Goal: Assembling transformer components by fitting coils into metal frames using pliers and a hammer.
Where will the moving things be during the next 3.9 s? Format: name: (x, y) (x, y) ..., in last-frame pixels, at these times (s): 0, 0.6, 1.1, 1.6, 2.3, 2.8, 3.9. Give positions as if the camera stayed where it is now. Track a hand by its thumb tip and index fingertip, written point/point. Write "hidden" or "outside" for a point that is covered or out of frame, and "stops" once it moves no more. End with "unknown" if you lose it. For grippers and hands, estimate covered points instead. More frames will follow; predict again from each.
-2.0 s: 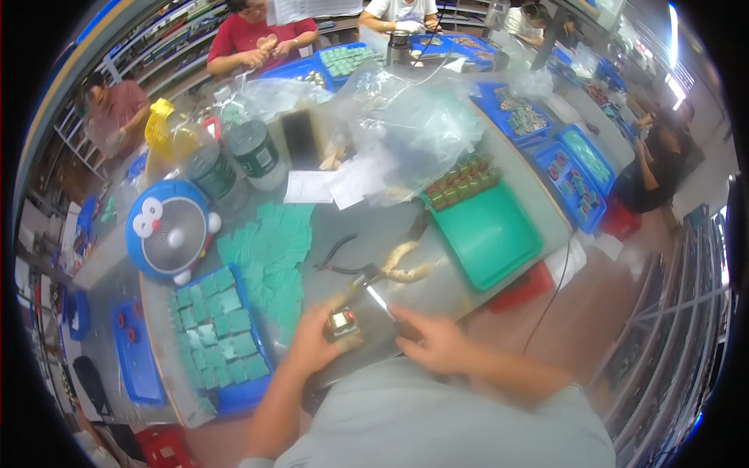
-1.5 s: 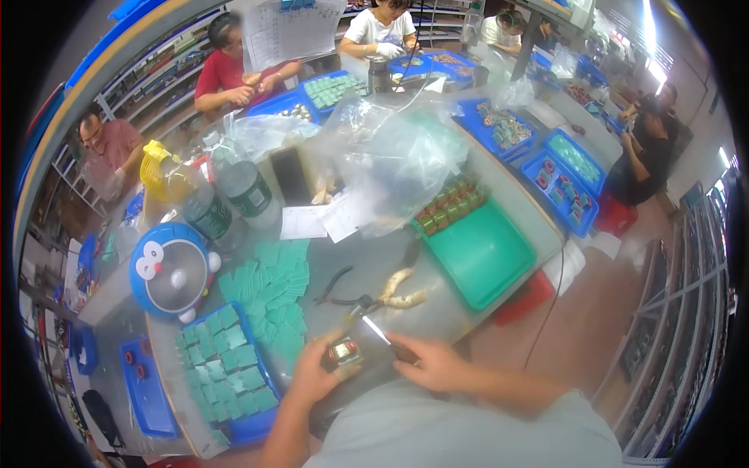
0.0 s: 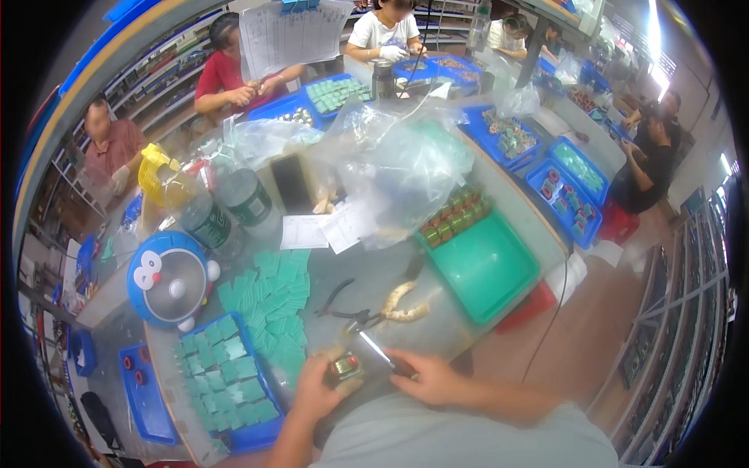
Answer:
small mallet with yellow-tipped head: (380, 352) (381, 361) (384, 376) (405, 338) (401, 327) (387, 329) (413, 341)
left hand: (361, 384)/(344, 353) (359, 376)/(346, 354) (360, 382)/(347, 358) (358, 385)/(329, 345) (366, 384)/(338, 346) (362, 374)/(344, 348) (364, 375)/(349, 354)
right hand: (395, 380)/(386, 349) (410, 393)/(390, 361) (415, 404)/(388, 378) (425, 369)/(418, 338) (417, 350)/(410, 325) (355, 381)/(344, 354) (427, 367)/(417, 345)

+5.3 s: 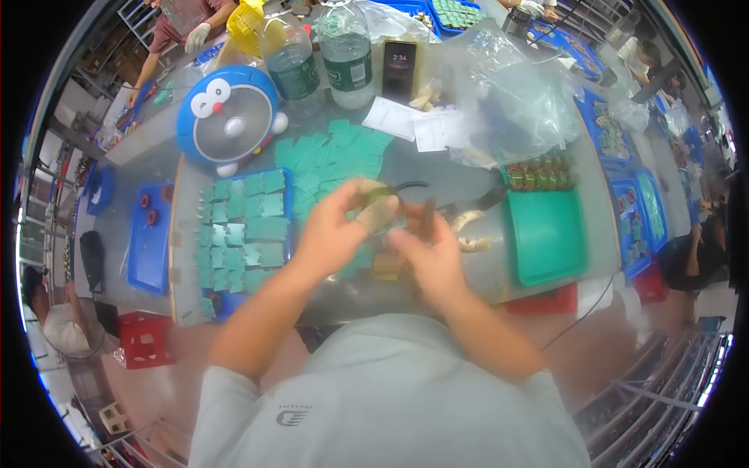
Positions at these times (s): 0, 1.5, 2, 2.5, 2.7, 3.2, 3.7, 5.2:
small mallet with yellow-tipped head: hidden (448, 251) (448, 251) (449, 247) (449, 246) (418, 237) (458, 210) (431, 185)
copper coil on green base plate: (384, 215) (372, 217) (372, 226) (369, 215) (357, 196) (355, 197) (358, 172) (353, 112)
flat dark brown stick: (428, 219) (413, 228) (415, 232) (434, 226) hidden hidden hidden hidden
left hand: (391, 205)/(388, 200) (392, 233)/(383, 183) (394, 240)/(383, 192) (367, 209)/(378, 186) (338, 183)/(351, 174) (325, 180)/(352, 173) (328, 163)/(343, 153) (291, 80)/(353, 74)
right hand: (390, 238)/(398, 207) (370, 248)/(379, 221) (373, 253)/(381, 227) (405, 250)/(422, 216) (442, 277)/(461, 254) (426, 287)/(430, 241) (452, 255)/(456, 215) (419, 239)/(454, 184)

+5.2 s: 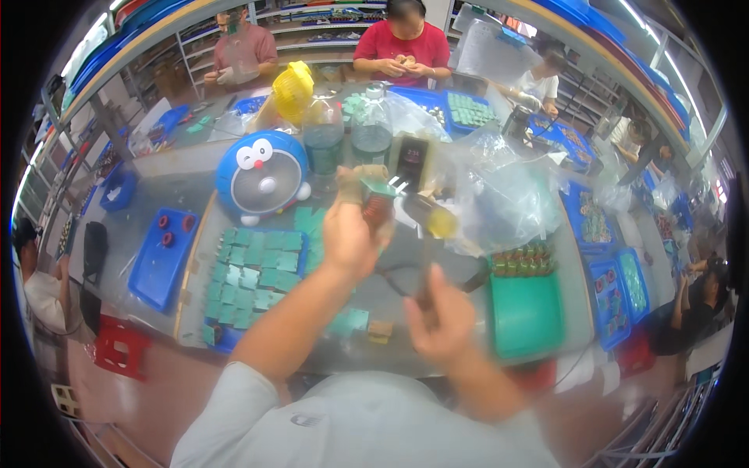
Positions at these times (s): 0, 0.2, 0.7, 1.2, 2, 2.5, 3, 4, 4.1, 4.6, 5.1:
small mallet with yellow-tipped head: (426, 264) (421, 243) (430, 269) (431, 271) (432, 294) (420, 268) (411, 263) (412, 288) (421, 276) (430, 303) (423, 298)
copper coil on green base plate: (377, 202) (376, 204) (364, 239) (359, 238) (360, 218) (365, 221) (364, 216) (362, 252) (361, 245) (366, 223) (377, 239)
left hand: (337, 170)/(381, 173) (328, 170)/(372, 173) (323, 200)/(370, 197) (327, 213)/(365, 200) (368, 226)/(349, 188) (342, 204)/(360, 188) (330, 186)/(369, 187) (324, 224)/(360, 217) (330, 222)/(364, 213) (377, 231)/(353, 190) (387, 255)/(373, 217)
right hand: (412, 305)/(442, 264) (407, 298)/(424, 259) (432, 324)/(444, 270) (429, 325)/(441, 276) (427, 307)/(435, 289) (401, 308)/(427, 267) (396, 302)/(411, 261) (417, 333)/(425, 287) (423, 323)/(435, 277) (425, 307)/(429, 295) (422, 297)/(432, 271)

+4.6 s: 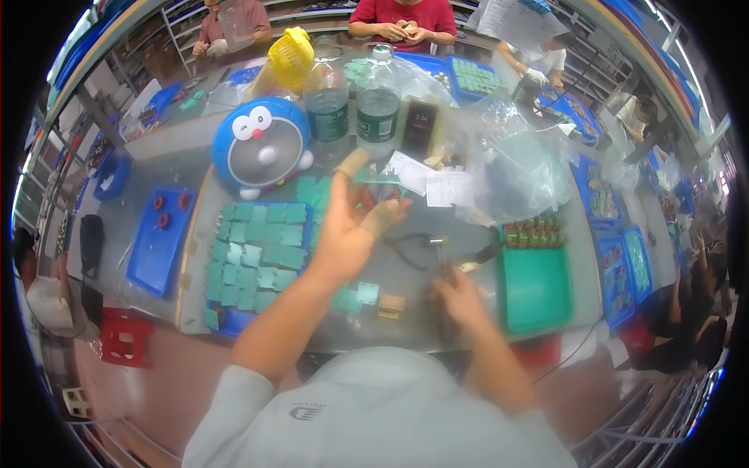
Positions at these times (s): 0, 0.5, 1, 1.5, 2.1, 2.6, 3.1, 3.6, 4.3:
copper coil on green base plate: (380, 192) (393, 210) (375, 274) (385, 277) (388, 272) (391, 305) stops
flat dark brown stick: hidden (462, 266) (442, 272) (422, 278) (427, 273) (424, 304) hidden hidden hidden
left hand: (394, 201)/(365, 156) (406, 227)/(387, 185) (378, 292)/(372, 256) (387, 298)/(378, 245) (392, 290)/(386, 247) (393, 321)/(391, 292) (396, 328)/(396, 289) (398, 322)/(396, 294) (397, 325)/(386, 284)
right hand: (438, 280)/(441, 266) (438, 270)/(448, 242) (388, 294)/(391, 263) (398, 287)/(397, 271) (403, 279)/(401, 270) (410, 319)/(421, 294) (412, 317)/(422, 294) (388, 325)/(395, 298) (399, 324)/(423, 288)

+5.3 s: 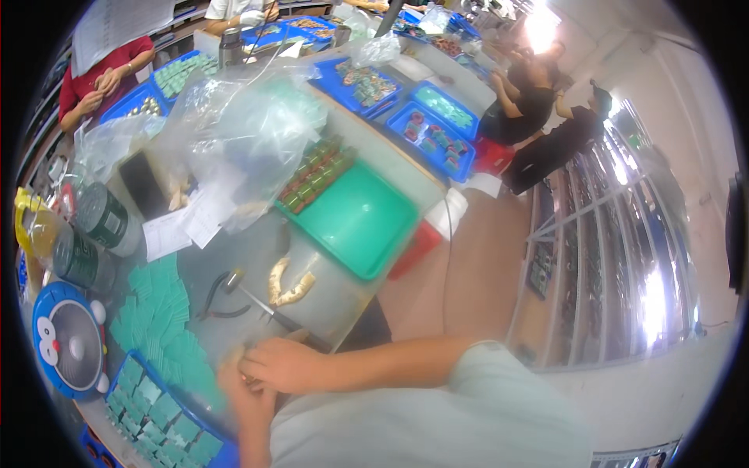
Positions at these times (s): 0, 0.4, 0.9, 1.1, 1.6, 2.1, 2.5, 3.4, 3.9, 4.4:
copper coil on green base plate: (252, 381) (251, 378) (249, 379) (250, 379) (253, 374) (256, 370) (257, 371) (255, 376) (266, 371) (264, 370)
flat dark brown stick: (295, 337) (296, 335) (294, 335) (291, 336) (297, 342) (298, 325) (286, 334) (277, 344) (294, 330) (306, 336)
right hand: (259, 384)/(250, 369) (259, 386)/(249, 370) (260, 386)/(247, 370) (262, 382)/(248, 372) (260, 387)/(246, 368) (283, 337)/(276, 327) (280, 350)/(274, 338) (277, 374)/(268, 354) (292, 359)/(280, 341) (294, 360)/(292, 353)

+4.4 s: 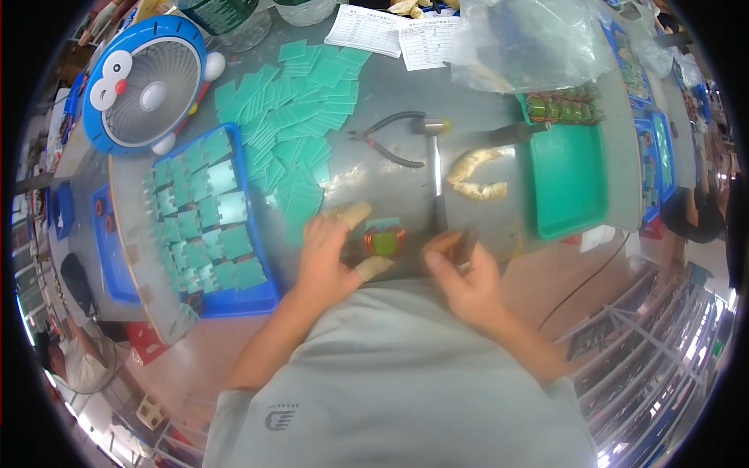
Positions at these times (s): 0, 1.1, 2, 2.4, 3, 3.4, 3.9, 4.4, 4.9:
copper coil on green base plate: (384, 240) (380, 222) (351, 251) (328, 267) (208, 306) (209, 304) (207, 307) (205, 312) (203, 316)
flat dark brown stick: (465, 246) (437, 207) (415, 237) (392, 250) (393, 251) (398, 251) (401, 249) (400, 254) (422, 228)
left hand: (388, 263)/(366, 211) (380, 234)/(375, 198) (378, 280)/(357, 218) (324, 287)/(323, 243) (218, 304)/(197, 301) (223, 302)/(196, 297) (231, 320)/(208, 306) (218, 312)/(212, 301) (373, 358)/(375, 337)
right hand: (431, 258)/(432, 249) (401, 238)/(407, 199) (363, 298)/(372, 209) (352, 300)/(354, 214) (360, 297)/(355, 227) (364, 296)/(359, 231) (369, 292)/(362, 233) (369, 292)/(362, 237) (391, 257)/(387, 221)

